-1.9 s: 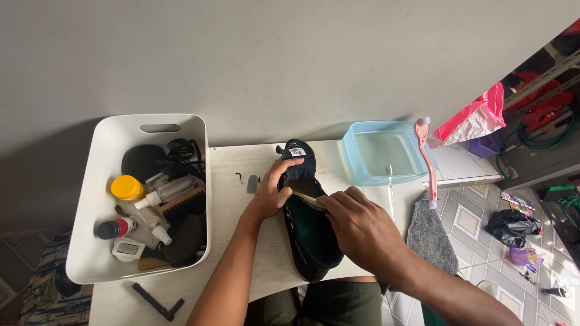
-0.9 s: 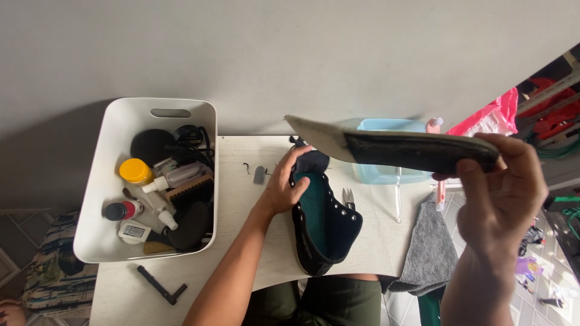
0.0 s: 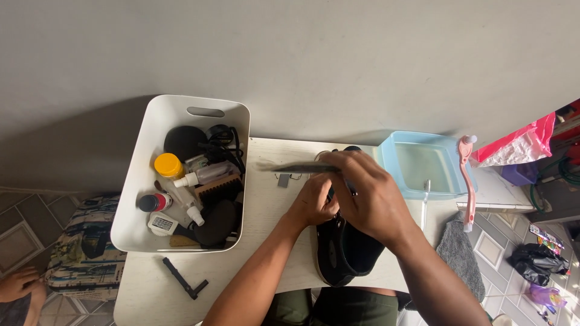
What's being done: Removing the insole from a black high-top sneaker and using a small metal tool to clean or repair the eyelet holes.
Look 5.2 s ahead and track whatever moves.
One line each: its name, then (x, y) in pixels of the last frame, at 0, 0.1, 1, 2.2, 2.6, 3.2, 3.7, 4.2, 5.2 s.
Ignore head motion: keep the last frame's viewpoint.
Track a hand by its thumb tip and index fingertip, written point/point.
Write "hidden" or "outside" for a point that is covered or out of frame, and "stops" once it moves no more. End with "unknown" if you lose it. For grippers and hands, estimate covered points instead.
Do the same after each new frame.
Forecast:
beige insole with dark underside: (308, 168) (305, 158) (309, 152) (307, 196) (275, 186) (267, 182) stops
small grey plastic cap: (284, 180) (284, 180) (287, 203) (261, 243) (251, 255) stops
left hand: (335, 191)/(339, 173) (336, 190)/(340, 169) (309, 239)/(297, 213) (297, 276)/(294, 248) (281, 300)/(267, 265) (270, 298)/(255, 267) (323, 317)/(324, 308) (317, 214)/(351, 202) (313, 201)/(327, 156)
right hand: (332, 173)/(321, 158) (337, 166)/(332, 149) (340, 170)/(341, 156) (336, 236)/(320, 233) (292, 220)/(282, 214) (265, 257)/(259, 231) (321, 317)/(307, 283) (399, 260)/(379, 240) (354, 168)/(357, 167)

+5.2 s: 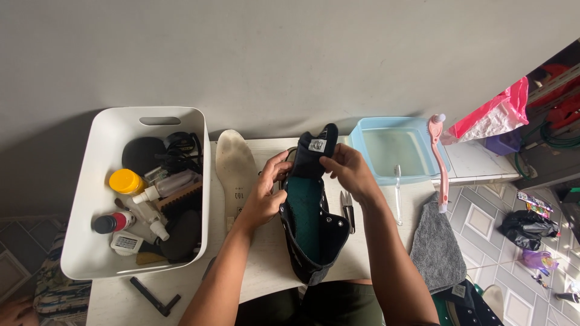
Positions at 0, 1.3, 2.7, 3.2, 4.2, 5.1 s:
left hand: (279, 200)/(287, 153) (287, 174)/(289, 164) (285, 173)/(289, 168) (286, 174)/(298, 170) (284, 175)/(297, 166) (288, 174)/(291, 156)
right hand: (320, 160)/(323, 159) (314, 172)/(317, 150) (299, 163)/(309, 149) (299, 164)/(319, 156) (294, 181)/(293, 180) (316, 157)/(330, 140)

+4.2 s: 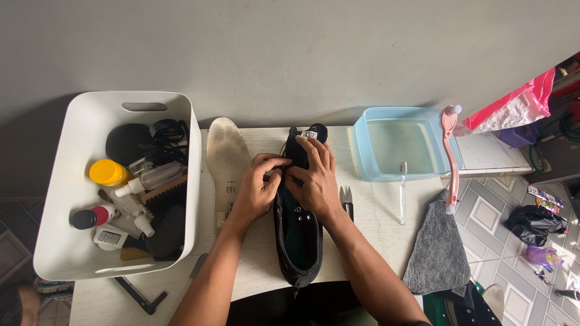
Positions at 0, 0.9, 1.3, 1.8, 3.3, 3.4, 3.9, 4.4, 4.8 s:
left hand: (277, 171)/(291, 161) (280, 170)/(285, 149) (256, 166)/(249, 132) (251, 163)/(251, 131) (281, 161)/(287, 165) (284, 163)/(291, 165) (286, 169)/(293, 168) (278, 168)/(291, 181) (270, 176)/(272, 190)
right hand: (289, 176)/(288, 175) (314, 151)/(330, 132) (313, 150)/(328, 132) (313, 153)/(331, 128) (328, 157)/(349, 127) (328, 155)/(348, 126) (338, 182)/(326, 187) (320, 195)/(312, 196) (310, 167)/(305, 148)

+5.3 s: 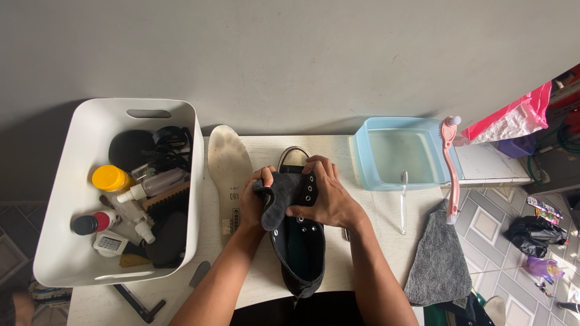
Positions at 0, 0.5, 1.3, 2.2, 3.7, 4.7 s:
black high-top sneaker: (297, 220) (307, 220) (314, 224) (312, 223) (303, 227) (300, 227)
left hand: (266, 179)/(263, 192) (268, 178)/(267, 193) (279, 194)/(288, 205) (275, 195)/(275, 161) (289, 188)/(282, 180) (277, 184)/(281, 180)
right hand: (287, 212)/(303, 174) (325, 190)/(309, 162) (321, 193)/(295, 191) (322, 192)/(303, 169) (292, 188)/(300, 179) (294, 186)/(302, 178)

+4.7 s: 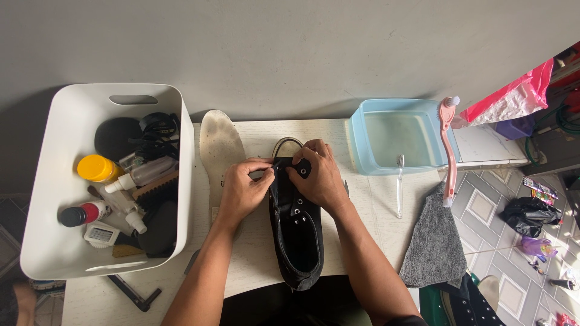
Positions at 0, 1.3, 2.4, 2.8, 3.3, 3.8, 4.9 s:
black high-top sneaker: (295, 214) (294, 207) (286, 160) (269, 156) (266, 157) (267, 162) (274, 193)
left hand: (271, 171)/(275, 166) (266, 161)/(273, 154) (271, 195)/(270, 186) (278, 188)/(280, 182) (285, 175)/(284, 167) (295, 154)/(306, 147) (287, 168)/(279, 180)
right hand: (289, 172)/(296, 164) (300, 160)/(301, 157) (322, 140)/(325, 146) (305, 152)/(307, 158) (294, 156)/(296, 145) (302, 158)/(304, 151) (301, 171)/(300, 164)

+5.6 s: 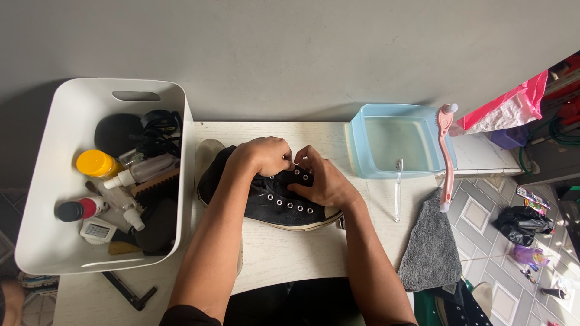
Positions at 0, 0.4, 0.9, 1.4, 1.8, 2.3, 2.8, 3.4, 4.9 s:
left hand: (290, 166)/(283, 174) (290, 165)/(283, 173) (307, 180)/(301, 174) (266, 215)/(263, 184) (256, 202)/(259, 187) (288, 230)/(258, 197) (308, 247)/(295, 209) (303, 242)/(286, 209) outside
right hand: (292, 188)/(298, 164) (289, 188)/(296, 164) (293, 180)/(293, 166) (292, 176)/(287, 171) (292, 177)/(287, 171) (292, 176)/(287, 172) (292, 177)/(287, 173) (291, 177)/(287, 172) (298, 171)/(291, 165)

